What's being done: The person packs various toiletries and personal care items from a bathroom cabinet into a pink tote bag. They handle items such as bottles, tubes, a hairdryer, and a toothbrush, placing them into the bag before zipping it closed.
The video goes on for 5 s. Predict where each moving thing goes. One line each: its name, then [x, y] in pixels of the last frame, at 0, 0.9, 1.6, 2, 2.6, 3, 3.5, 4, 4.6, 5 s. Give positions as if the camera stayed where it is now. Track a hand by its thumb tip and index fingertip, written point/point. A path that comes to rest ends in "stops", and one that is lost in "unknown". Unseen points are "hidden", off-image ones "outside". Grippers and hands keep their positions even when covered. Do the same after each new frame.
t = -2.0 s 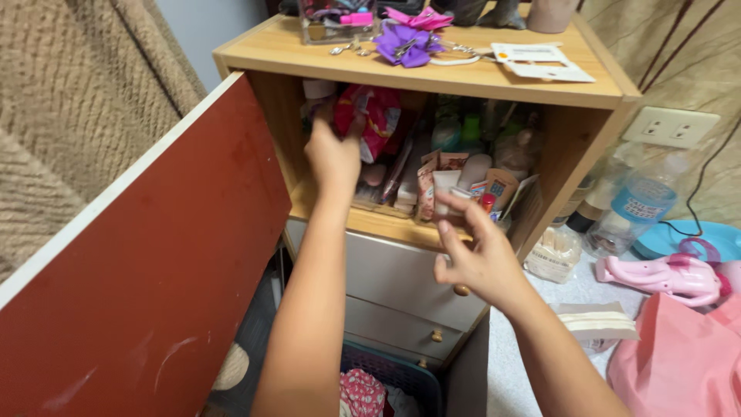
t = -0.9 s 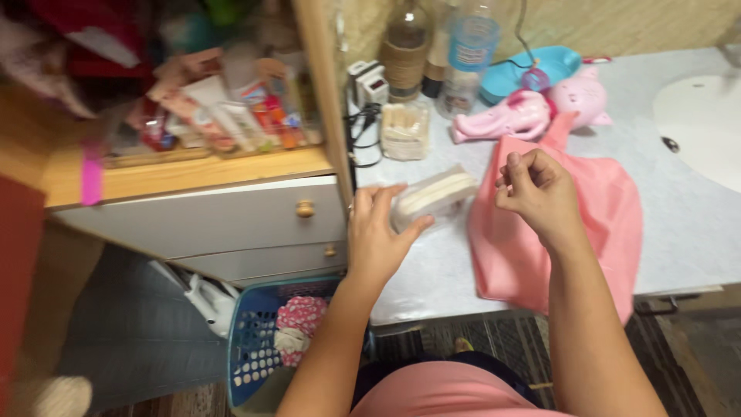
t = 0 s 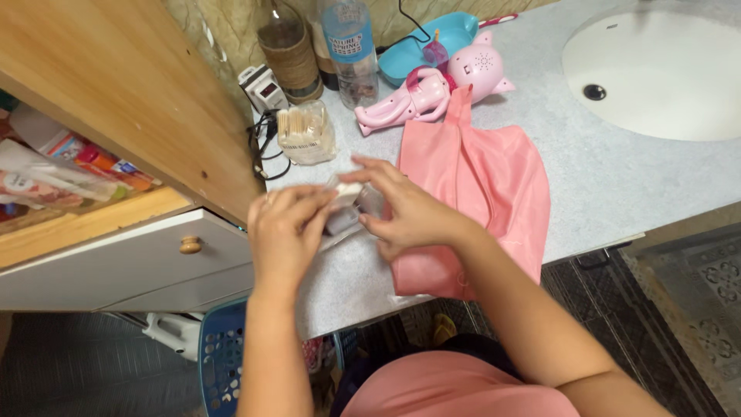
pink zippered tote bag: [477, 191] [475, 207] [465, 210] [462, 209] [460, 199] [459, 202] [453, 202] [458, 211] [423, 218] [423, 218]
clear toiletry pouch with white zipper: [347, 208] [554, 145] [467, 202] [471, 200] [465, 197] [465, 197] hidden hidden hidden hidden
left hand: [333, 204]/[332, 194] [438, 219]/[430, 184] [463, 225]/[456, 177] [470, 220]/[458, 192] [441, 262]/[441, 257] [460, 286]/[454, 286] [460, 275]/[446, 275] [455, 293]/[449, 295] outside outside
right hand: [366, 212]/[351, 176] [586, 135]/[600, 122] [471, 212]/[478, 196] [477, 198]/[493, 197] [474, 282]/[469, 266] [461, 273]/[462, 260] [459, 266]/[462, 260] [456, 121]/[458, 117] [263, 231]/[257, 224] [138, 352]/[131, 348]

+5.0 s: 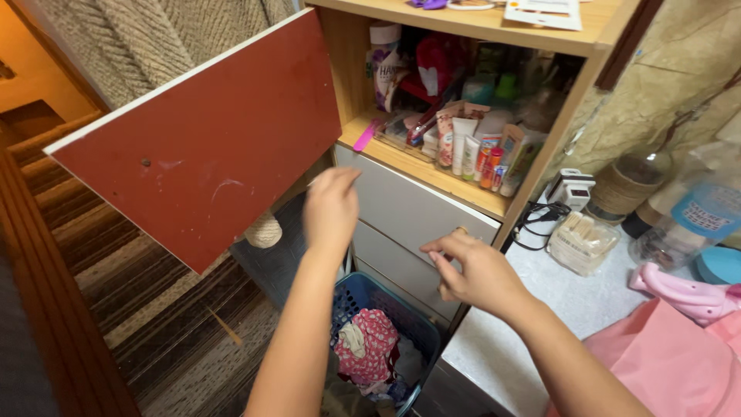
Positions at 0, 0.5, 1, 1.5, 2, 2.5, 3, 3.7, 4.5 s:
pink zippered tote bag: [671, 371] [671, 371] [671, 371] [671, 371] [671, 371] [671, 371] [671, 371] [671, 371] outside
red and white cabinet door: [208, 145] [208, 145] [208, 145] [208, 145] [208, 145] [233, 147] [422, 115] [429, 103] [429, 103]
pink comb: [366, 136] [368, 134] [441, 125] [456, 134] [444, 135] [444, 135] hidden hidden hidden
left hand: [349, 189]/[356, 176] [352, 148]/[353, 145] [423, 114]/[434, 103] [458, 110]/[470, 97] [191, 177]/[162, 166] [210, 224]/[191, 213] [496, 221]/[486, 177] [610, 350]/[609, 308] [637, 399]/[603, 345]
right hand: [433, 258]/[426, 252] [442, 248]/[435, 245] [433, 230]/[428, 226] [436, 229]/[432, 225] [414, 233]/[408, 230] [423, 251]/[415, 249] [512, 251]/[506, 240] [687, 355]/[685, 340] [684, 345]/[702, 342]

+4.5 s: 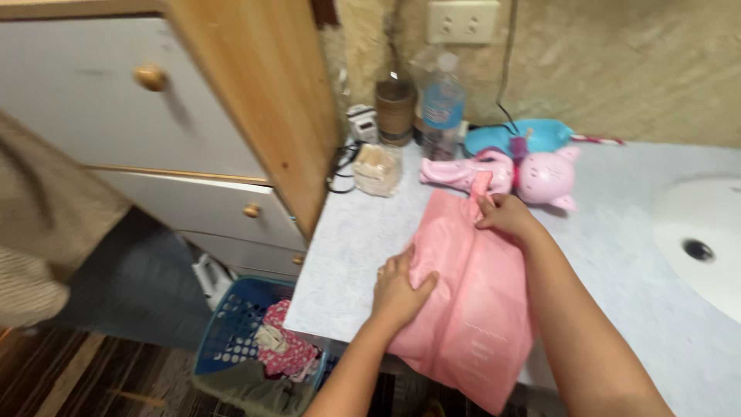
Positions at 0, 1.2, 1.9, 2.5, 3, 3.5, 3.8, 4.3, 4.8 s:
pink zippered tote bag: [469, 290] outside outside hidden outside hidden hidden hidden hidden
left hand: [435, 279]/[408, 248] outside outside unknown
right hand: [475, 217]/[488, 208] outside outside unknown

